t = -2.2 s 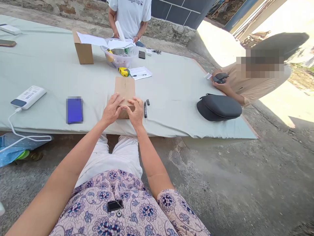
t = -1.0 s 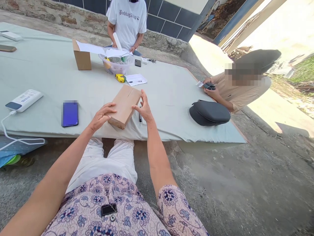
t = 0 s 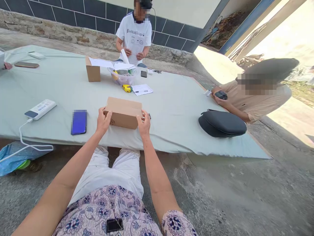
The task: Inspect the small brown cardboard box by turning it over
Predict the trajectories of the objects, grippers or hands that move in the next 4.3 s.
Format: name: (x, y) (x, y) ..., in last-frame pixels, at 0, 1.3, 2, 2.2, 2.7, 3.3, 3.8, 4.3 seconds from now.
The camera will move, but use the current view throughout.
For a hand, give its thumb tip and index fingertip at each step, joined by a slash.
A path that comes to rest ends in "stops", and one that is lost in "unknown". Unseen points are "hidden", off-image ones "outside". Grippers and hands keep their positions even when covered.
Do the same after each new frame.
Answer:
small brown cardboard box with scribbles: (124, 113) (130, 113) (130, 112) (130, 112) (128, 114) (127, 112) (129, 110) (128, 108)
left hand: (110, 111)/(106, 109) (115, 122)/(114, 121) (128, 108)/(128, 104) (126, 108)/(127, 104) (122, 108)/(124, 105) (126, 112)/(125, 107) (120, 102)/(119, 101) (128, 115)/(121, 102)
right hand: (137, 115)/(141, 110) (139, 114)/(136, 112) (139, 114)/(140, 110) (143, 115)/(141, 110) (134, 124)/(144, 101) (133, 116)/(135, 110) (131, 113)/(130, 110) (126, 114)/(125, 109)

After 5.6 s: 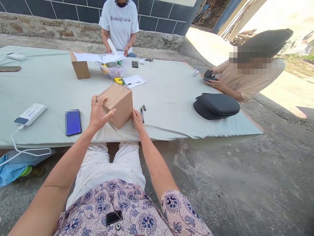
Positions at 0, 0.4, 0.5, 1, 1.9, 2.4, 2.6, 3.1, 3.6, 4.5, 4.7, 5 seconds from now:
small brown cardboard box with scribbles: (117, 105) (117, 108) (117, 109) (118, 111) (118, 112) (121, 111) (121, 112) (125, 114) (121, 114) (123, 112) (125, 107) (123, 100)
left hand: (114, 111)/(107, 100) (98, 106)/(100, 111) (100, 108)/(101, 114) (106, 121)/(102, 117) (107, 126)/(101, 117) (108, 126)/(102, 119) (108, 126)/(102, 119) (108, 126)/(103, 119) (106, 127)/(102, 118) (108, 124)/(105, 120) (112, 123)/(110, 124) (116, 127)/(113, 134)
right hand: (132, 110)/(129, 109) (137, 109)/(136, 104) (137, 112)/(136, 107) (129, 122)/(133, 122) (129, 127)/(132, 120) (131, 127)/(133, 123) (131, 128)/(134, 126) (131, 129)/(135, 127) (131, 129)/(134, 127) (133, 125)/(136, 121) (138, 118)/(144, 110) (125, 102)/(126, 95)

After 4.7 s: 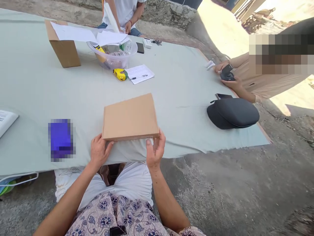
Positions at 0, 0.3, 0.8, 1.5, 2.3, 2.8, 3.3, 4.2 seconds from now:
small brown cardboard box with scribbles: (130, 119) (129, 114) (123, 112) (125, 108) (107, 107) (121, 113) stops
left hand: (113, 141)/(110, 139) (118, 146)/(114, 155) (119, 132)/(104, 104) (122, 127)/(119, 113) (96, 131)/(91, 116) (97, 126)/(98, 123) (101, 130)/(99, 125) (98, 134)/(99, 123)
right hand: (149, 140)/(158, 128) (137, 128)/(139, 117) (124, 131)/(132, 115) (135, 131)/(135, 117) (128, 135)/(130, 125) (137, 133)/(140, 127) (134, 134)/(137, 132) (136, 135)/(138, 128)

